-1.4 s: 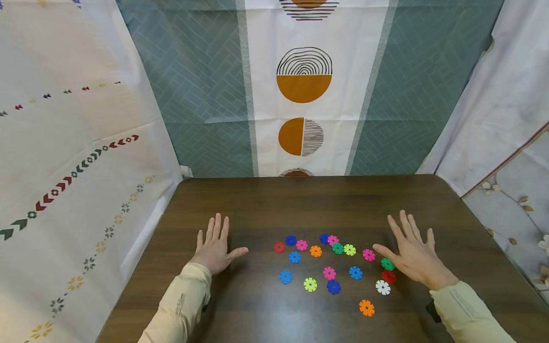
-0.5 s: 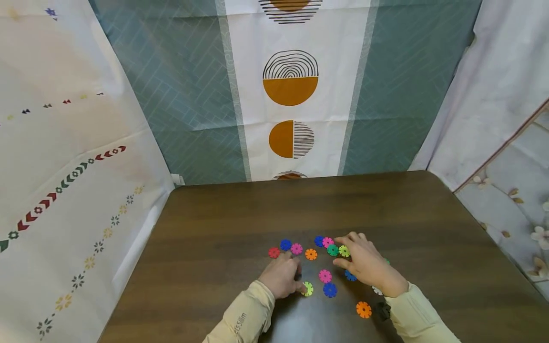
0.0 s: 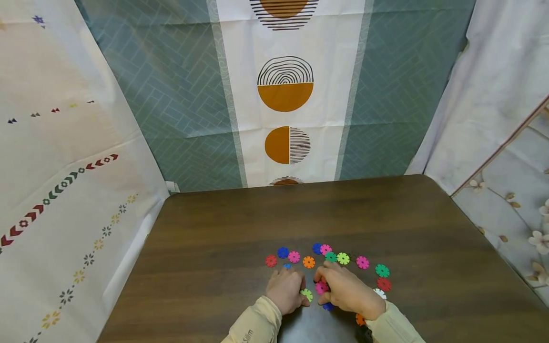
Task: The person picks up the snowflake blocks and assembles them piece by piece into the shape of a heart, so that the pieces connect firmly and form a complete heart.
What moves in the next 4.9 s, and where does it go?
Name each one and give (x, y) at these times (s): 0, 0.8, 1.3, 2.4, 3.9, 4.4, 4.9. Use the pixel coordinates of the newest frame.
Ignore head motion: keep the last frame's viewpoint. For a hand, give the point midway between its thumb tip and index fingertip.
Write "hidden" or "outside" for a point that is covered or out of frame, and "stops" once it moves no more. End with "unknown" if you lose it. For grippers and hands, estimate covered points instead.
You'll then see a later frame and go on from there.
lime yellow snowflake block: (306, 295) (296, 259) (298, 242) (306, 244) (307, 245) (290, 240) (290, 243)
pink snowflake block: (322, 287) (322, 271) (318, 244) (318, 246) (317, 251) (292, 252) (293, 255)
left hand: (304, 302) (298, 259) (299, 239) (305, 242) (306, 244) (290, 240) (291, 243)
right hand: (315, 295) (315, 276) (314, 248) (313, 252) (313, 253) (341, 255) (345, 259)

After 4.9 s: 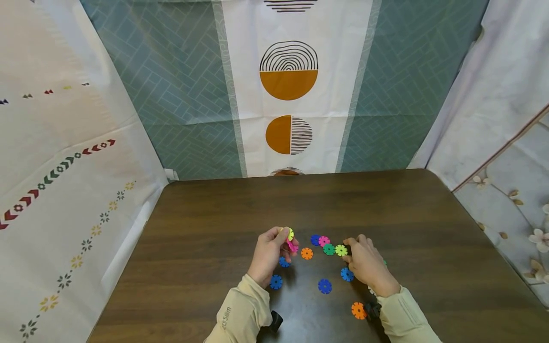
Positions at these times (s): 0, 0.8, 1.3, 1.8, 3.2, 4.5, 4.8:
lime yellow snowflake block: (289, 234) (287, 233) (290, 234) (298, 239) (306, 242) (299, 241) (292, 240)
pink snowflake block: (291, 246) (288, 245) (289, 247) (297, 252) (302, 255) (300, 250) (295, 248)
pink snowflake block: hidden (359, 253) (343, 238) (320, 238) (316, 242) (305, 234) (297, 231)
left hand: (289, 234) (287, 234) (290, 232) (298, 234) (305, 239) (300, 234) (293, 229)
right hand: (343, 252) (356, 252) (336, 243) (317, 240) (310, 245) (324, 242) (332, 254)

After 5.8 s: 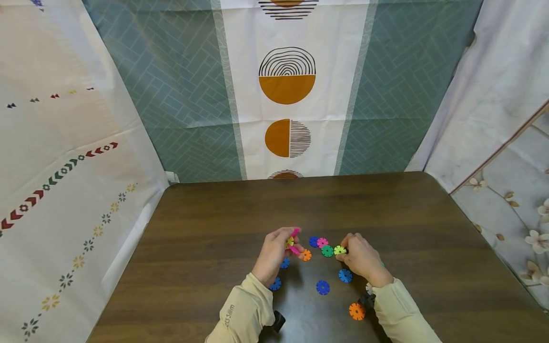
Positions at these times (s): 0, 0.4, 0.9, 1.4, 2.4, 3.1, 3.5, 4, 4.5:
lime yellow snowflake block: (340, 251) (326, 236) (313, 232) (311, 233) (309, 233) (295, 228) stops
left hand: (296, 230) (297, 231) (301, 235) (303, 238) (306, 237) (293, 232) (290, 228) (293, 222) (292, 222)
right hand: (338, 253) (325, 235) (309, 228) (306, 229) (303, 228) (334, 253) (338, 269) stops

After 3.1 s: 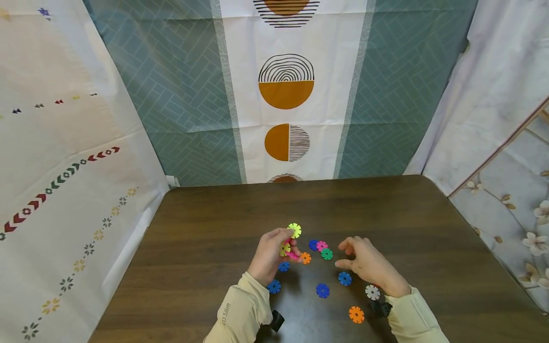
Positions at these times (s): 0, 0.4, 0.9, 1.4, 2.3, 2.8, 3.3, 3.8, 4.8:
pink snowflake block: (293, 256) (293, 252) (292, 255) (290, 255) (294, 261) (297, 262) (300, 261) (303, 245) (302, 245)
light blue snowflake block: (345, 278) (344, 279) (343, 271) (345, 269) (318, 240) (310, 242) (312, 239) (317, 238) (311, 240)
left hand: (293, 235) (289, 231) (292, 225) (292, 225) (297, 230) (298, 231) (301, 230) (288, 223) (288, 224)
right hand: (334, 256) (337, 272) (335, 270) (338, 271) (315, 244) (307, 247) (309, 243) (316, 235) (307, 238)

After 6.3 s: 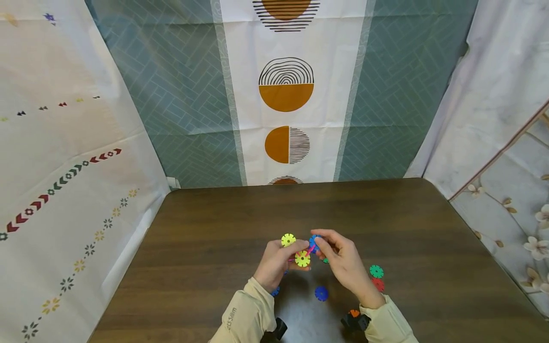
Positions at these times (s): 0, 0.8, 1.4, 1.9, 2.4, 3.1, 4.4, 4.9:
pink snowflake block: (291, 248) (290, 260) stops
lime yellow snowflake block: (288, 240) (281, 247) stops
light blue snowflake block: (315, 243) (307, 244) stops
red snowflake block: (378, 285) (378, 285) (378, 285) (373, 283) (372, 282) (372, 277) (333, 248) (318, 246)
right hand: (311, 238) (326, 239) (370, 268) (371, 271) (369, 271) (368, 275) (330, 252) (316, 251)

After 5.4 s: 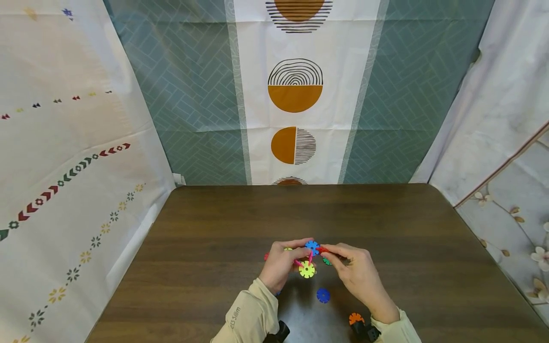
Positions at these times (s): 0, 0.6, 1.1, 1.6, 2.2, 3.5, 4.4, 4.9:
green snowflake block: hidden hidden hidden hidden (371, 276) (354, 258) (331, 251) (330, 251)
right hand: (319, 253) (319, 255) (321, 253) (341, 261) (360, 287) (349, 258) (329, 248) (328, 248)

